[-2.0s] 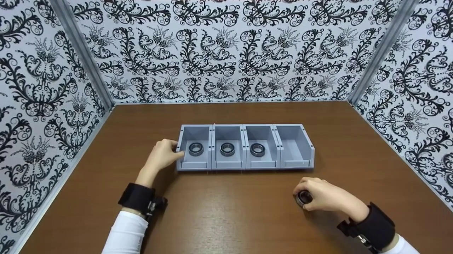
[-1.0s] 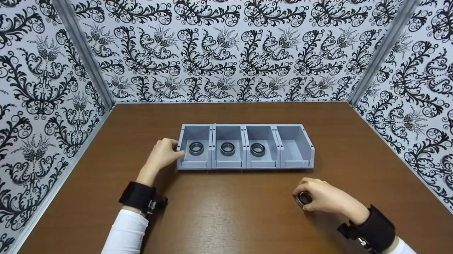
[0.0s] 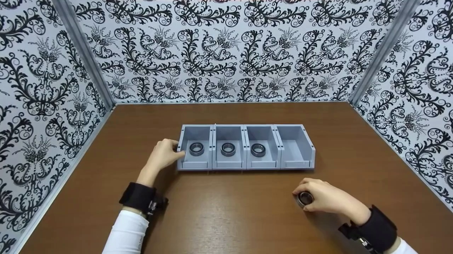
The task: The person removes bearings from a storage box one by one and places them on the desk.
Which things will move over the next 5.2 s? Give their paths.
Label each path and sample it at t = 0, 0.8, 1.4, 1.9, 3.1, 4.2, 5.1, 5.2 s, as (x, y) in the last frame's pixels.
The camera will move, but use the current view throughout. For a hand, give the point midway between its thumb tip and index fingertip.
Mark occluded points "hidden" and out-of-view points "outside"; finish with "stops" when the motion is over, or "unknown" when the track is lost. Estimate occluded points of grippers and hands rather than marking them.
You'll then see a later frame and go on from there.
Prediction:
right hand: (300, 205) (300, 195) (295, 180) (290, 169) (274, 150) (264, 141) (258, 143) (257, 144)

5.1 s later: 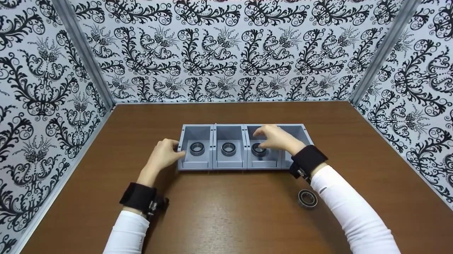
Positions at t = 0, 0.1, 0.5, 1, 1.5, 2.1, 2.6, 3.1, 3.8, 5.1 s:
right hand: (258, 143) (258, 143) (256, 145) (256, 149) (257, 153) (257, 153) (258, 153) (257, 153) (258, 153) (256, 148)

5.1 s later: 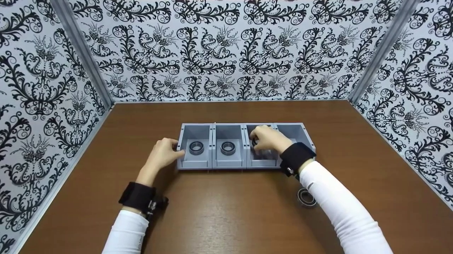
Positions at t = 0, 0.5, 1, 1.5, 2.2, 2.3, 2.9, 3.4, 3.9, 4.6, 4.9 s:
black and steel ball bearing: (256, 142) (256, 140) (257, 138) (258, 137) (259, 137) (259, 136) (260, 137) (260, 140) (260, 143) (262, 150) (263, 153)
right hand: (256, 147) (255, 144) (255, 144) (256, 142) (256, 142) (256, 142) (257, 142) (256, 144) (257, 148) (258, 154) (260, 157)

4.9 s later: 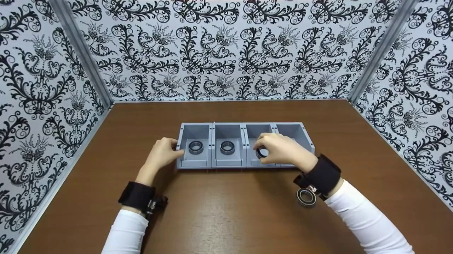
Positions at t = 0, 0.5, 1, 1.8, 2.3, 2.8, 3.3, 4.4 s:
black and steel ball bearing: (263, 152) (264, 158) (265, 165) (266, 174) (267, 179) (267, 185) (267, 189) (268, 195)
right hand: (259, 157) (261, 162) (263, 168) (264, 178) (265, 185) (266, 191) (265, 196) (267, 202)

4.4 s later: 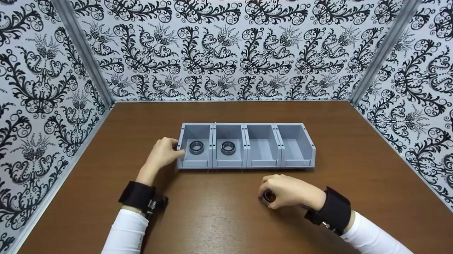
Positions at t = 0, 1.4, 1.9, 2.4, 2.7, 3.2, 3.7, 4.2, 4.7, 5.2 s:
right hand: (267, 202) (266, 203) (266, 203) (266, 204) (266, 204) (265, 203) (267, 199) (270, 190) (280, 179) (292, 168)

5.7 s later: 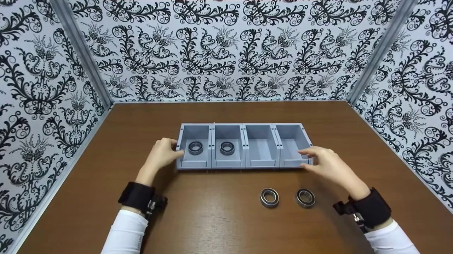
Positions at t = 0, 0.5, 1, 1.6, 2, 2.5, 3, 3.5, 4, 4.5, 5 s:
right hand: (302, 160) (311, 155) (315, 152) (310, 150) (307, 151) stops

